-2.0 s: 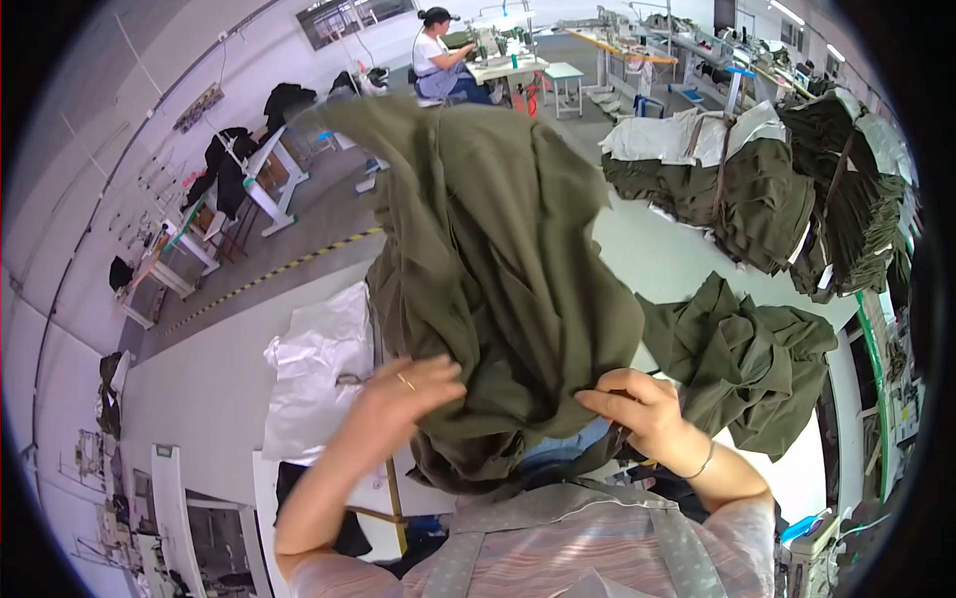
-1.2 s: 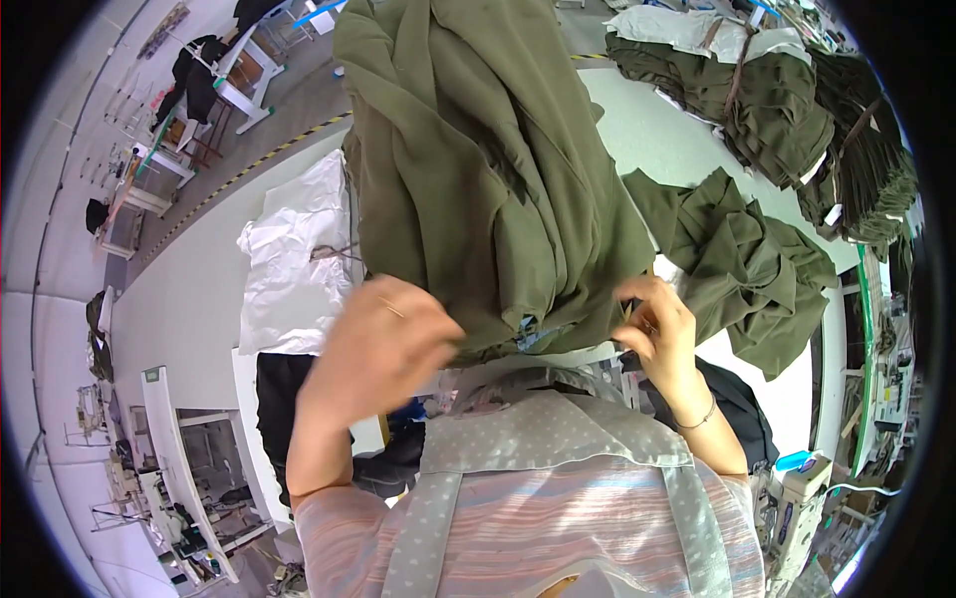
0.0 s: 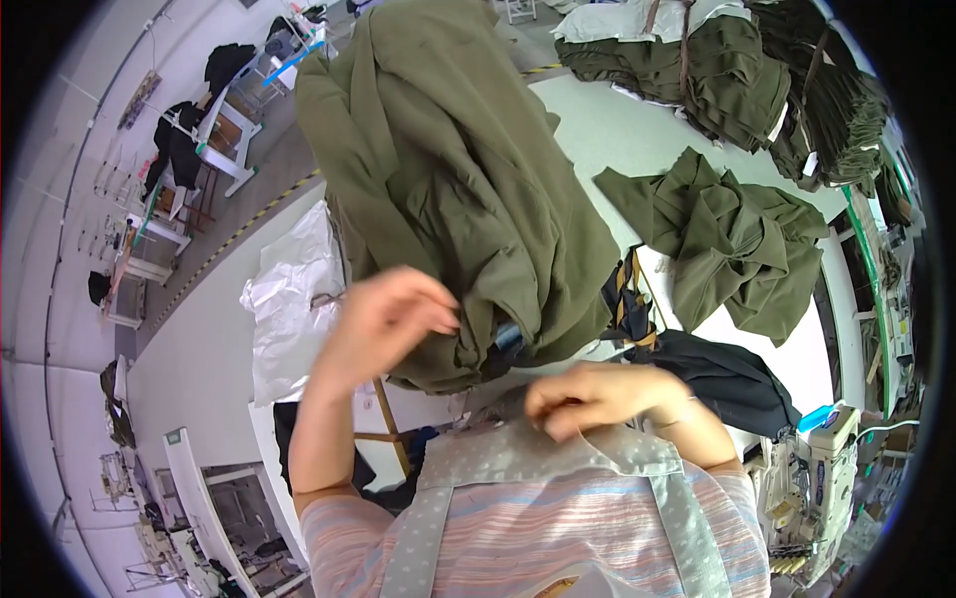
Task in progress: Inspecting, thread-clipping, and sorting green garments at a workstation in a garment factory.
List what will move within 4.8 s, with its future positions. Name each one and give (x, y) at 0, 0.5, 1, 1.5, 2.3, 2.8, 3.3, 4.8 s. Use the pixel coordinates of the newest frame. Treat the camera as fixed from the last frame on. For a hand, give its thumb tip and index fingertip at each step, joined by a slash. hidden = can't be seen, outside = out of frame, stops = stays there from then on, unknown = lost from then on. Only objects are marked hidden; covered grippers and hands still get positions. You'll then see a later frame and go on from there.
olive green garment: (727, 239) (727, 239) (744, 243) (732, 234) (711, 240) (822, 210) (722, 7) (555, 179)
thread snips with red handle: (539, 355) (649, 345) (718, 336) (765, 330) hidden hidden hidden (617, 205)
left hand: (435, 311)/(443, 293) (418, 158)/(424, 121) (726, 275)/(730, 263) (668, 83)/(674, 85) outside (619, 27)/(592, 10) outside (187, 117)/(229, 104)
right hand: (549, 438)/(536, 422) (497, 303)/(496, 250) (712, 331)/(723, 320) (769, 317)/(765, 312) (805, 236)/(792, 218) unknown

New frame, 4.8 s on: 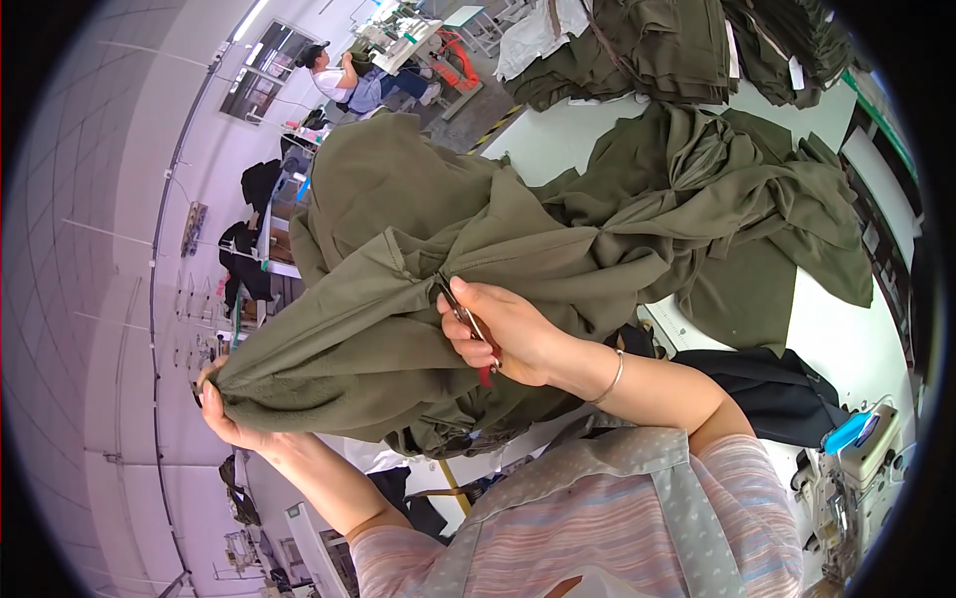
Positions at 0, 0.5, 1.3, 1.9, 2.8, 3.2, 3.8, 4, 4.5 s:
olive green garment: (433, 306) (410, 339) (557, 189) (582, 301) (600, 294) (546, 126) (182, 63) (186, 170) (344, 322)
thread snips with red handle: (469, 321) (475, 299) hidden (623, 179) (656, 191) (499, 140) (216, 131) (168, 141) (257, 269)
left hand: (204, 387)/(217, 371) (278, 428)/(278, 427) (306, 268)/(301, 220) (530, 257)/(547, 213) (550, 278)/(532, 239) (302, 112)/(263, 9) unknown
right hand: (457, 279)/(445, 315) (469, 258)/(454, 289) outside (607, 176)/(603, 189) (658, 177)/(642, 152) outside unknown

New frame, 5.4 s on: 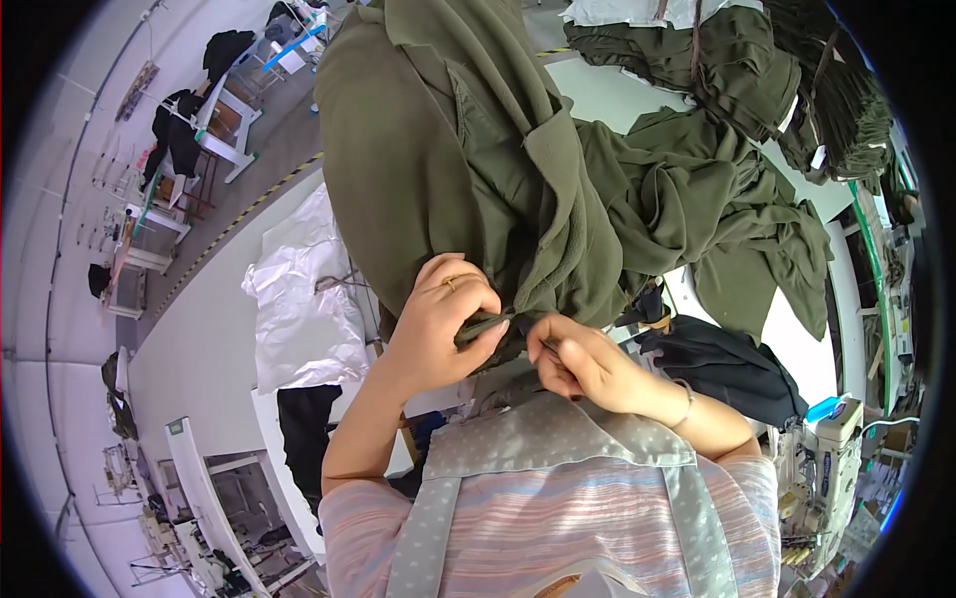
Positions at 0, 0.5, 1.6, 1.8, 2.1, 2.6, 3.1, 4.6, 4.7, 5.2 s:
olive green garment: (463, 172) (498, 158) (801, 115) stops
olive green garment: (672, 194) (672, 194) (701, 195) (681, 183) (724, 92) (723, 96) (737, 156) (798, 165) (853, 163) (774, 189)
thread snips with red handle: (556, 356) (522, 333) hidden hidden (774, 186) (777, 182) (753, 119) (878, 160) (872, 144) (788, 217)
left hand: (496, 325)/(495, 316) (493, 328)/(489, 316) (678, 154)/(678, 151) (654, 125)/(647, 124) outside outside (713, 38)/(707, 15) (669, 88)/(671, 61) (739, 123)/(742, 91) (756, 171)/(759, 164)
right hand: (553, 350)/(542, 359) (522, 321)/(521, 346) (737, 263)/(733, 273) (756, 234)/(752, 241) (766, 170)/(764, 172) (761, 157)/(763, 153) (753, 126)/(759, 106) (869, 133)/(864, 129) (864, 128)/(861, 124) (798, 186)/(781, 190)

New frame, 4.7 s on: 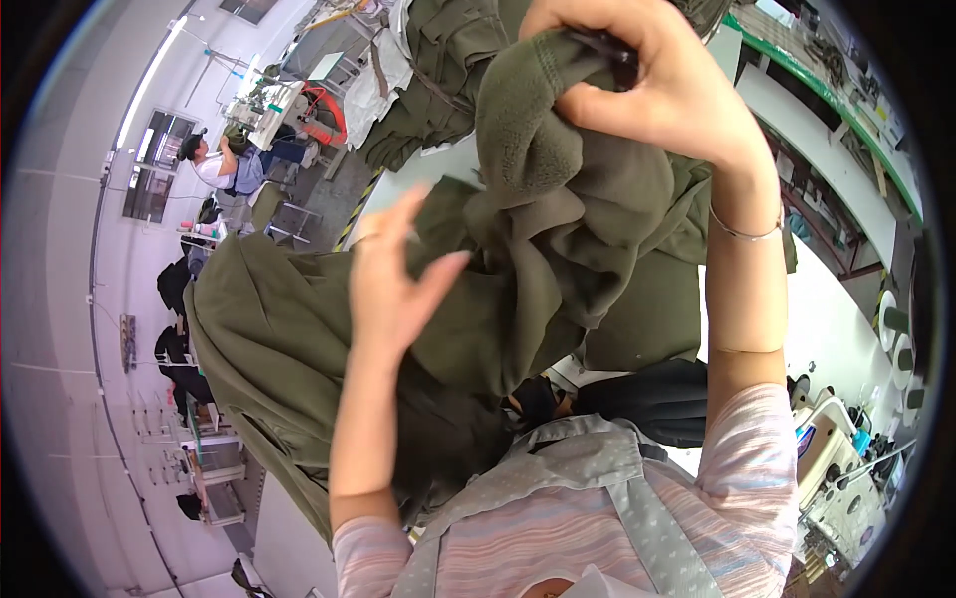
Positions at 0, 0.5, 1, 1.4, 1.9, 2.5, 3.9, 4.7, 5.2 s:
olive green garment: (545, 239) (562, 249) (562, 248) (562, 246) (525, 278) (322, 236) (425, 233) (98, 290) (242, 458)
thread snips with red handle: (615, 57) (573, 309) (543, 299) (540, 294) (549, 290) hidden hidden (315, 448) (357, 502)
left hand: (437, 252)/(411, 205) (511, 265)/(516, 243) (508, 281)/(506, 262) (511, 285)/(509, 270) (495, 268)/(487, 253) (128, 257)/(111, 243) (301, 230)/(283, 175) unknown
right hand: (563, 54)/(557, 47) (567, 249)/(555, 263) (537, 258)/(524, 287) (532, 251)/(520, 282) (516, 268)/(519, 259) unknown

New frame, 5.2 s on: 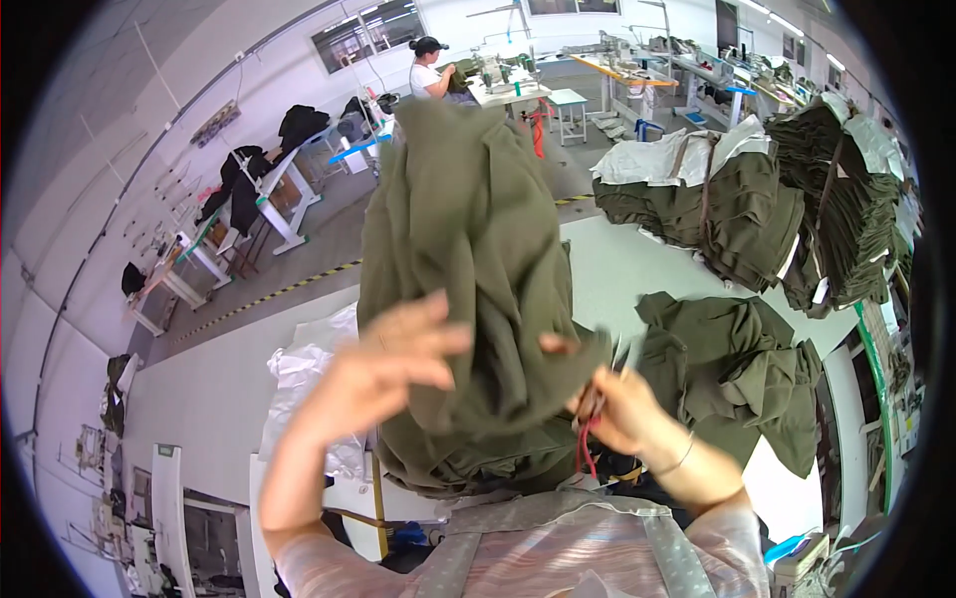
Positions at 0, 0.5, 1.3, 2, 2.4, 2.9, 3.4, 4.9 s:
olive green garment: (478, 277) (440, 388) (435, 432) (412, 459) (421, 435) (428, 409) (430, 411) (656, 340)
thread snips with red handle: (597, 404) (566, 484) (534, 519) (501, 551) (505, 521) (505, 516) (510, 517) (644, 478)
left hand: (424, 396)/(434, 375) (376, 504)/(380, 485) (470, 504)/(471, 497) (465, 479)/(471, 462) (460, 497)/(491, 467) (475, 503)/(511, 469) (481, 503)/(512, 448) (593, 372)/(632, 337)
right hand: (599, 363)/(561, 347) (555, 467)/(539, 458) (537, 511)/(553, 471) (494, 539)/(488, 538) (487, 495)/(482, 507) (494, 490)/(495, 520) (494, 491)/(488, 509) (630, 454)/(629, 439)

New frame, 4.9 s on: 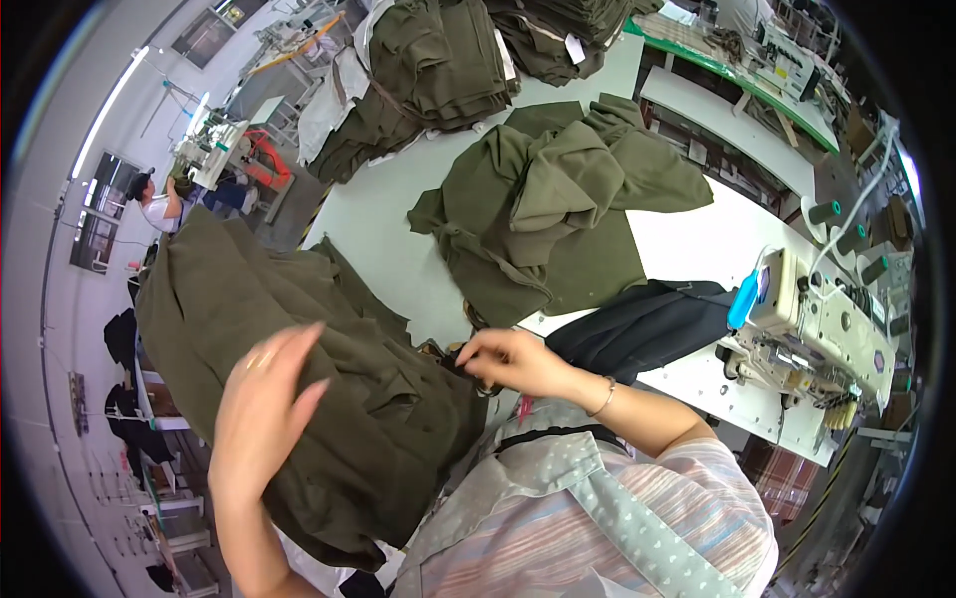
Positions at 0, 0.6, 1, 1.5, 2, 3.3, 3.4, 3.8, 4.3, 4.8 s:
olive green garment: (530, 202) (519, 212) (530, 191) (514, 102) (329, 82) (321, 239) (323, 253) (352, 276) (452, 249) (489, 245)
thread snips with red handle: (508, 386) (575, 248) (614, 150) (644, 56) outside (356, 35) (376, 70) (458, 224) (571, 113) (594, 152)
left hand: (324, 389)/(319, 333) (504, 302)/(506, 297) (444, 238)/(446, 224) (386, 76)/(396, 55) (133, 102)/(137, 103) (191, 202)/(188, 183) (188, 238)/(183, 217) (192, 259)/(190, 213) (352, 301)/(361, 295) (515, 217)/(509, 206)
right hand: (470, 382)/(457, 371) (584, 215)/(589, 189) (650, 123)/(651, 112) outside outside (321, 11)/(295, 4) (299, 76)/(277, 71) (438, 235)/(443, 224) (545, 111)/(548, 101) (580, 148)/(581, 140)

